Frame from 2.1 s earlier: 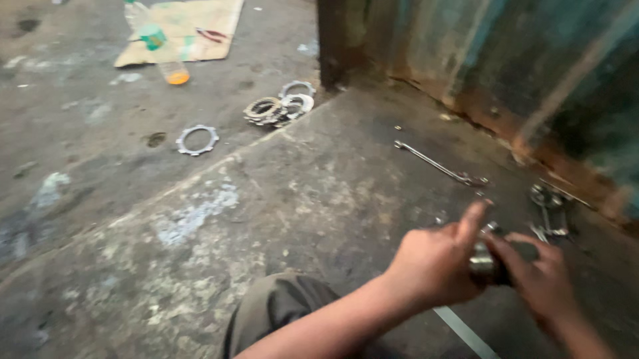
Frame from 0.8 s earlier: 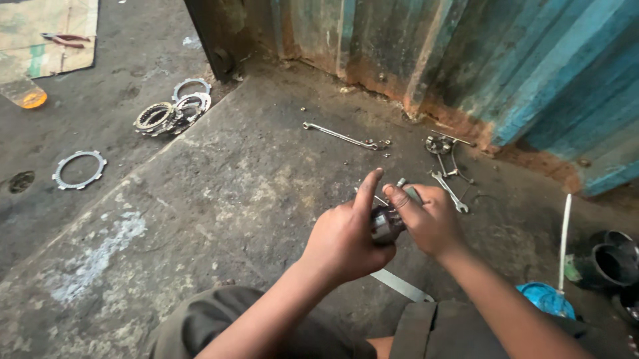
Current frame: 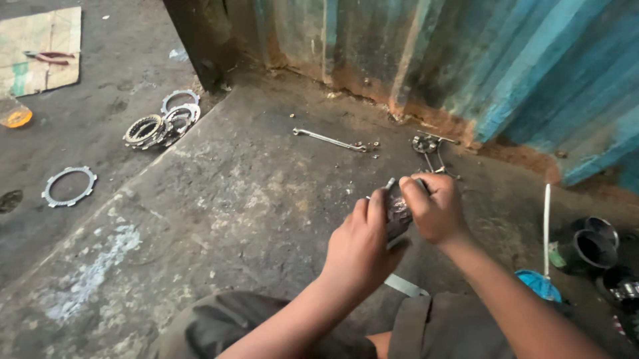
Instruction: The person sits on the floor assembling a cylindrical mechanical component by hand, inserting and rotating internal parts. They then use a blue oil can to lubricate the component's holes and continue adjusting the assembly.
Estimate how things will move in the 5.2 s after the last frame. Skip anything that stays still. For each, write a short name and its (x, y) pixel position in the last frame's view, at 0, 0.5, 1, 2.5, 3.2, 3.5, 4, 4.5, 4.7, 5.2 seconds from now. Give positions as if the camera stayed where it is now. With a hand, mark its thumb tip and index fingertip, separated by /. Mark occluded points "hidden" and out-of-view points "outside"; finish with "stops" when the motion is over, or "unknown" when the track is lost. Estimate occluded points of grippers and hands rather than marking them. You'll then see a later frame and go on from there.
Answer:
cylindrical motor armature with copper end: (392, 219) (377, 249) (390, 219) (374, 216) (333, 225) (331, 223) (329, 222) (333, 227) (336, 228) (328, 228)
dark piece of sandpaper: (421, 186) (422, 220) (420, 183) (449, 164) (360, 209) (349, 220) (345, 231) (350, 234) (348, 229) (342, 230)
left hand: (405, 246)/(381, 187) (377, 289)/(394, 270) (394, 235)/(374, 208) (382, 210)/(384, 215) (335, 230)/(323, 222) (331, 227)/(322, 219) (328, 228)/(321, 217) (327, 226)/(324, 218) (335, 234)/(326, 222) (328, 228)/(319, 221)
right hand: (407, 180)/(412, 202) (405, 215)/(421, 225) (404, 181)/(412, 202) (454, 141)/(439, 153) (353, 197)/(355, 199) (342, 228)/(344, 209) (352, 250)/(344, 207) (356, 254)/(350, 212) (357, 244)/(345, 208) (354, 239)/(342, 207)

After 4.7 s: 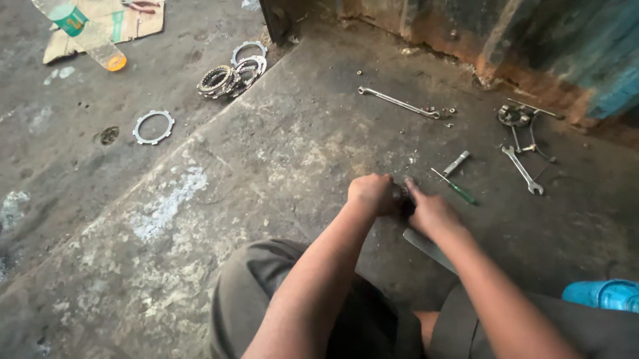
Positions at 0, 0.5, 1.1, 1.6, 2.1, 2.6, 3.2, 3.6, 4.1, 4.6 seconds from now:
cylindrical motor armature with copper end: (394, 197) (386, 196) (386, 195) (382, 192) (385, 188) (384, 193) (387, 186) stops
dark piece of sandpaper: (407, 200) (400, 200) (400, 202) (395, 198) (399, 198) (403, 198) (423, 161) (446, 176) (435, 172) (417, 176)
left hand: (393, 204)/(384, 190) (385, 196)/(377, 188) (386, 196)/(378, 186) (384, 200)/(373, 188) (392, 202)/(366, 166) (379, 197)/(377, 184) (379, 185)/(377, 175) (379, 192)/(377, 174) (381, 194)/(376, 175) (390, 187)/(379, 176)
right hand: (416, 217)/(406, 178) (412, 211)/(403, 177) (415, 213)/(405, 181) (409, 214)/(401, 185) (430, 173)/(425, 157) (411, 224)/(403, 190) (424, 166)/(420, 163) (452, 155)/(452, 157) (436, 151)/(435, 152) (410, 172)/(413, 170)

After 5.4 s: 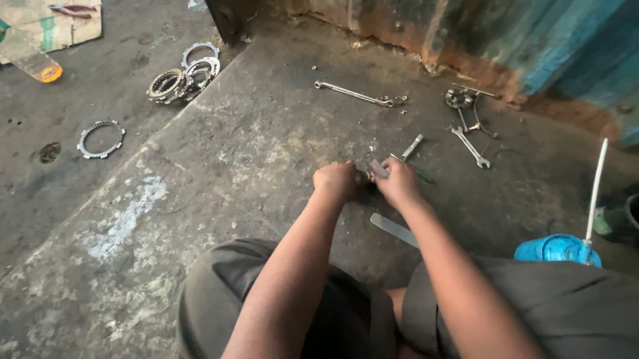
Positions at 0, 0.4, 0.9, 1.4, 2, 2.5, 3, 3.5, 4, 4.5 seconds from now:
cylindrical motor armature with copper end: (358, 179) (356, 181) (363, 182) (359, 183) (356, 183) (358, 186) (359, 183) (359, 181) (361, 190) (368, 190)
dark piece of sandpaper: (378, 170) (372, 186) (369, 187) (365, 186) (362, 186) (365, 186) (366, 184) (412, 167) (383, 170) (379, 184)
left hand: (354, 185)/(347, 173) (358, 190)/(346, 171) (354, 180)/(349, 174) (355, 175)/(351, 172) (347, 178)/(344, 172) (347, 180)/(344, 170) (347, 175)/(345, 169) (358, 189)/(352, 169) (361, 197)/(357, 175) (369, 198)/(357, 178)
right hand: (372, 173)/(382, 169) (383, 184)/(377, 167) (377, 188)/(366, 169) (380, 185)/(369, 166) (376, 185)/(363, 168) (378, 188)/(365, 167) (376, 185)/(367, 173) (405, 180)/(421, 163) (382, 185)/(395, 174) (378, 189)/(384, 173)

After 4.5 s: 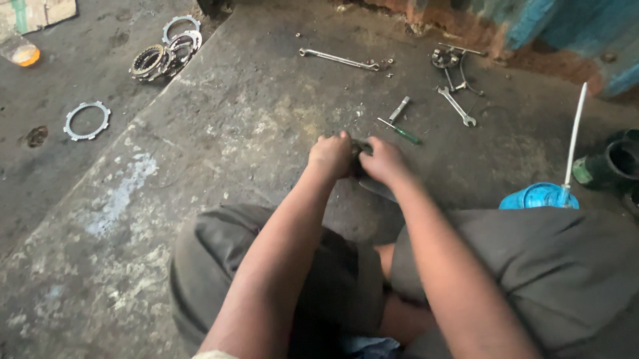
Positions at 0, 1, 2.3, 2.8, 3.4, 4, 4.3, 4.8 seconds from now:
left hand: (354, 163)/(342, 145) (346, 161)/(342, 149) (350, 157)/(346, 145) (344, 144)/(341, 138) (344, 145)/(340, 140) (358, 151)/(355, 140) (354, 149)/(350, 139) (352, 158)/(338, 127)
right hand: (364, 154)/(369, 138) (366, 158)/(359, 150) (370, 163)/(362, 149) (365, 165)/(361, 148) (367, 175)/(361, 149) (377, 165)/(375, 159) (396, 154)/(388, 140) (378, 143)/(380, 133)

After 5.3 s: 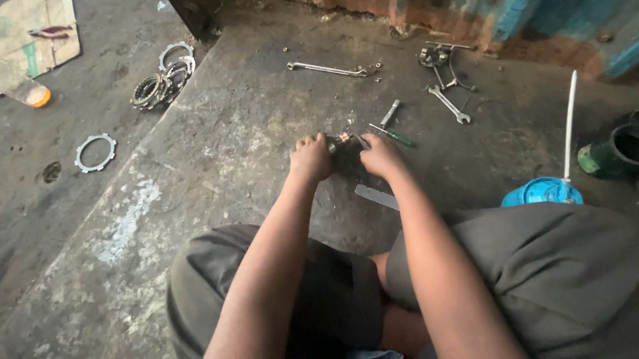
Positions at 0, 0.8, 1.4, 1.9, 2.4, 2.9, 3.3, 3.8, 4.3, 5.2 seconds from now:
cylindrical motor armature with copper end: (330, 147) (331, 146) (333, 105) (307, 116) (313, 128) (323, 131) (330, 136) (334, 141) (333, 142) (331, 136)
dark piece of sandpaper: (361, 142) (359, 132) (370, 107) (356, 112) (366, 102) (373, 125) (373, 143) (373, 140) (364, 130) (367, 132)
left hand: (326, 156)/(320, 140) (341, 150)/(318, 141) (342, 121)/(341, 102) (316, 139)/(306, 112) (319, 150)/(313, 123) (328, 155)/(327, 126) (334, 159)/(329, 131) (332, 163)/(327, 136) (335, 162)/(326, 134) (336, 153)/(324, 131)
right hand: (366, 154)/(363, 139) (357, 138)/(360, 129) (376, 97)/(365, 96) (360, 113)/(353, 98) (370, 102)/(368, 74) (373, 120)/(361, 111) (370, 130)/(354, 106) (372, 129)/(361, 118) (357, 130)/(347, 123) (357, 126)/(349, 119)

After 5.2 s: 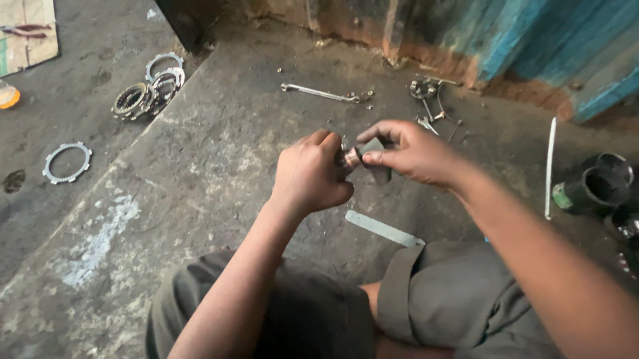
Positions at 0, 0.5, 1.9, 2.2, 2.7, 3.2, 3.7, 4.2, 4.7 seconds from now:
cylindrical motor armature with copper end: (339, 163) (346, 180) (344, 176) (362, 190) (374, 205) (296, 166) (340, 204) (338, 207) (334, 200)
dark piece of sandpaper: (375, 162) (384, 186) (415, 163) (438, 152) (386, 160) (394, 162) (401, 161) (392, 158) (384, 155)
left hand: (342, 180)/(333, 157) (344, 196)/(339, 173) (367, 161)/(359, 153) (383, 172)/(377, 167) (394, 194)/(393, 181) (291, 144)/(309, 135) (366, 194)/(361, 185) (360, 200)/(354, 192) (354, 192)/(349, 189)
right hand: (367, 155)/(358, 147) (386, 185)/(378, 170) (452, 149)/(439, 153) (440, 149)/(435, 146) (409, 170)/(386, 151) (404, 181)/(382, 173) (385, 156)/(374, 132) (382, 188)/(349, 168) (385, 168)/(364, 137)

